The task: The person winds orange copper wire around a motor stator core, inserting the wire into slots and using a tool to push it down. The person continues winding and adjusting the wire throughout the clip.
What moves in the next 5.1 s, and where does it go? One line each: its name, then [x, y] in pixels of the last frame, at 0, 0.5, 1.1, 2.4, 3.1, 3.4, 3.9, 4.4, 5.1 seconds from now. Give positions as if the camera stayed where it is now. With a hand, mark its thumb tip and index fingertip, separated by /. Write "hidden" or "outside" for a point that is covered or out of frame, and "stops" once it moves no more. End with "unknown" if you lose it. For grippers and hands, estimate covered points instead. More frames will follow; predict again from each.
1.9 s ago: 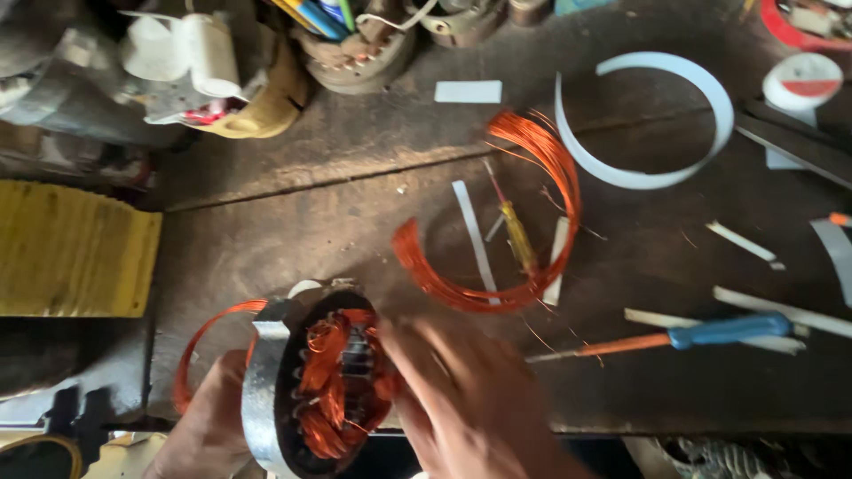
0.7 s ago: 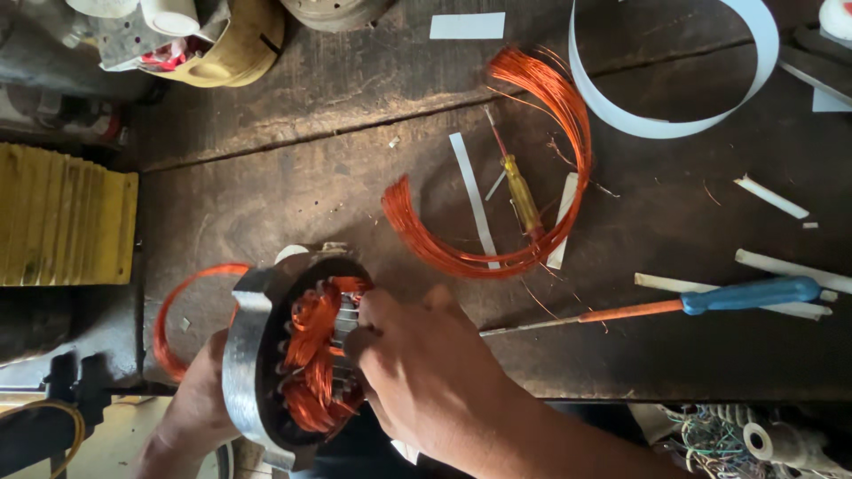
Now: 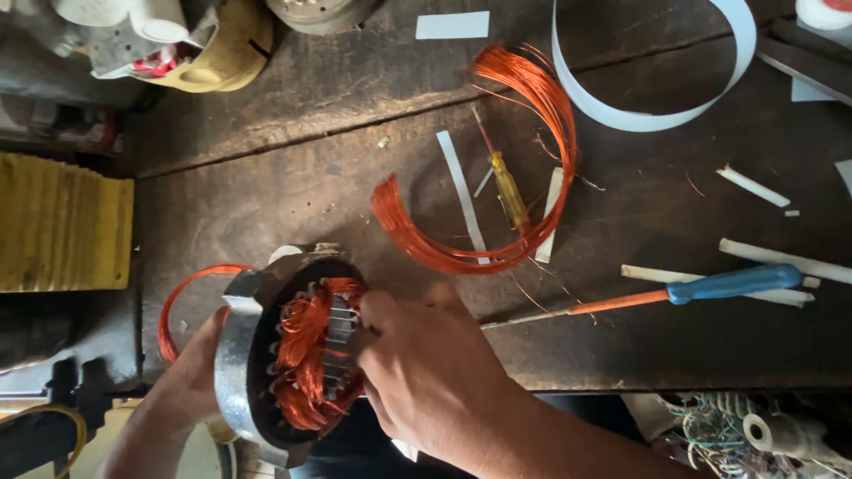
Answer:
metal stator core with copper windings: [290, 357] [294, 355] [298, 362] [296, 357] [291, 354] [295, 341] [301, 348] [304, 349] [304, 342]
orange copper wire coil loop: [196, 306] [187, 313] [176, 316] [157, 337] [155, 355] [162, 353] [171, 357] [159, 366] [168, 366]
left hand: [267, 385]/[271, 307] [281, 397]/[284, 314] [294, 387]/[282, 308] [262, 379]/[259, 339] [263, 343]/[284, 318] [256, 317]/[275, 293] [281, 326]/[288, 313] [289, 331]/[298, 318] [298, 331]/[297, 309]
right hand: [374, 392]/[380, 375] [365, 375]/[367, 359] [356, 369]/[356, 360] [377, 357]/[347, 378] [372, 364]/[345, 378] [378, 366]/[350, 378] [379, 386]/[380, 385] [333, 323]/[368, 297] [357, 314]/[356, 306]

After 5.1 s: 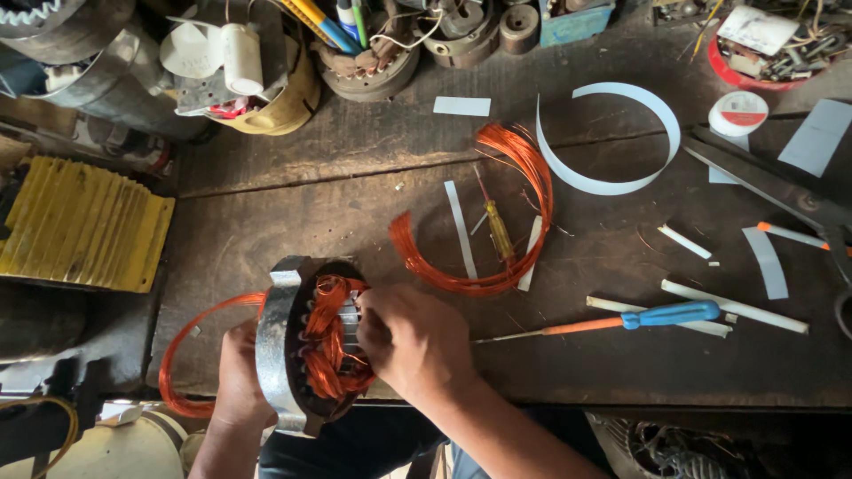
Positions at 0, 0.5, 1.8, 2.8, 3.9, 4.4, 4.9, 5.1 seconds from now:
metal stator core with copper windings: [314, 345] [313, 351] [310, 354] [306, 354] [302, 359] [328, 344] [324, 346] [320, 352]
orange copper wire coil loop: [200, 350] [200, 350] [204, 334] [200, 326] [165, 423] [190, 422] [198, 427] [196, 428]
left hand: [303, 343]/[304, 324] [301, 360]/[301, 320] [255, 325]/[293, 319] [259, 313]/[299, 310] [318, 383]/[312, 342] [316, 380]/[315, 341] [288, 398]/[259, 331] [283, 426]/[221, 366]
right hand: [369, 316]/[370, 307] [379, 349]/[364, 313] [392, 353]/[379, 371] [393, 354]/[372, 370] [359, 360]/[352, 346] [405, 364]/[399, 339] [373, 349]/[321, 347] [331, 361]/[293, 362]

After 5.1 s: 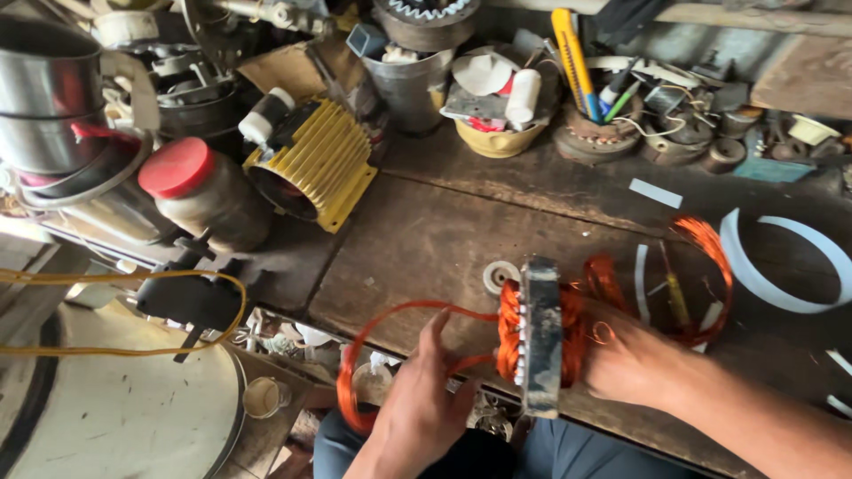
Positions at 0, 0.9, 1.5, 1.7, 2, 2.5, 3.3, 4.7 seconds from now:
metal stator core with copper windings: [539, 335] [553, 326] [550, 328] [560, 329] [554, 331] [545, 335] [546, 335] [518, 329]
orange copper wire coil loop: [399, 350] [407, 349] [424, 349] [444, 353] [462, 385] [474, 344] [473, 346] [486, 313]
left hand: [469, 383]/[441, 311] [405, 410]/[405, 368] [412, 370]/[404, 388] [402, 376]/[426, 390] [453, 411]/[487, 391] [495, 337]/[466, 324] [495, 342]/[502, 310] [500, 338]/[504, 310]
right hand: [546, 346]/[508, 334] [553, 346]/[518, 315] [546, 353]/[518, 328] [548, 342]/[519, 319] [551, 351]/[521, 324] [563, 341]/[528, 328] [580, 358]/[552, 345] [597, 357]/[607, 356]

